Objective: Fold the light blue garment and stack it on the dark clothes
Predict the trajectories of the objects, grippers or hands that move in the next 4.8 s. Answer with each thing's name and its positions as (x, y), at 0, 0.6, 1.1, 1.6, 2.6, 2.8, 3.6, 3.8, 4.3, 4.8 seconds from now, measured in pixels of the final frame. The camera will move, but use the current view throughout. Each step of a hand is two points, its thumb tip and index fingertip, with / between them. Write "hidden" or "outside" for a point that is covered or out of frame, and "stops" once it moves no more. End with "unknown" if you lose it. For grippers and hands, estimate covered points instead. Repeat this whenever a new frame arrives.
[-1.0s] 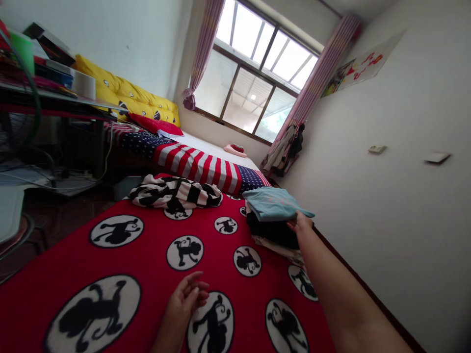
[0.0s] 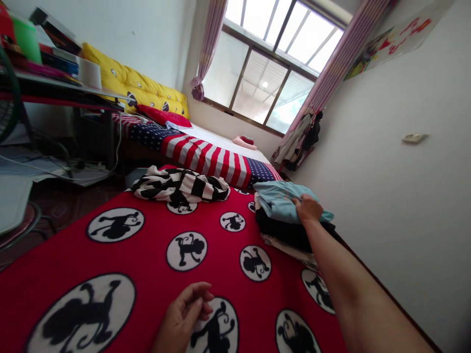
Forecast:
black and white striped sweater: (181, 185) (181, 185) (181, 185) (181, 185) (181, 185) (181, 185) (187, 188) (178, 220) (161, 311) (168, 331)
left hand: (209, 298)/(209, 289) (211, 299)/(213, 290) (211, 298)/(214, 290) (212, 299)/(215, 291) (213, 302)/(219, 295) (210, 303)/(219, 294) (172, 200)/(173, 201) (192, 260)/(191, 258) outside outside/(168, 306)
right hand: (295, 200)/(301, 199) (280, 199)/(286, 194) (254, 210)/(255, 207) (314, 208)/(313, 203) (238, 255)/(240, 242) (225, 268)/(229, 250) (228, 263)/(230, 250) (232, 261)/(233, 250) (225, 302)/(219, 288) (217, 316)/(219, 297)

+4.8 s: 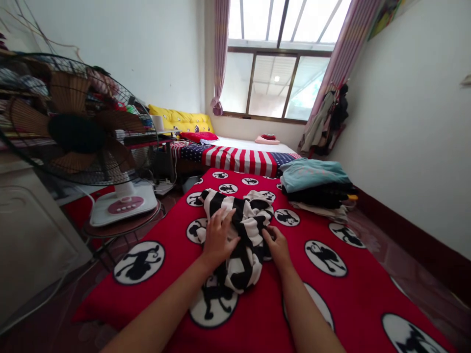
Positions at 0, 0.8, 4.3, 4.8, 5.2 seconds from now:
black and white striped sweater: (239, 233) (238, 234) (270, 251) (262, 250) (261, 245)
left hand: (239, 235)/(238, 214) (221, 223)/(235, 215) (224, 236)/(226, 233) (245, 232)/(246, 206) (249, 179)/(249, 177)
right hand: (263, 229)/(263, 228) (256, 233)/(255, 238) (300, 231)/(312, 226) (291, 233)/(294, 222) (287, 233)/(289, 222)

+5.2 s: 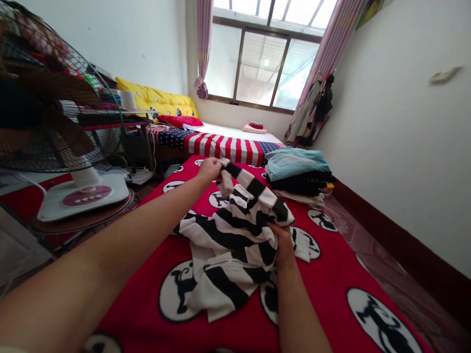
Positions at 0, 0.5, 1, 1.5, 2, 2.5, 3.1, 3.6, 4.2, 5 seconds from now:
black and white striped sweater: (239, 235) (240, 240) (234, 230) (225, 241) (219, 238) (215, 247) (254, 213) (228, 201) (223, 212) (226, 200)
left hand: (230, 166)/(231, 165) (247, 228)/(248, 212) (221, 223)/(229, 210) (202, 221)/(203, 210) (210, 232)/(209, 204) (204, 229)/(205, 224) (160, 150)/(161, 158) (184, 150)/(181, 144) (207, 266)/(211, 235) (203, 212)/(205, 215)
right hand: (267, 222)/(271, 211) (267, 222)/(267, 212) (212, 259)/(212, 250) (255, 224)/(257, 225) (167, 281)/(158, 276) (240, 217)/(243, 212) (354, 180)/(355, 178) unknown

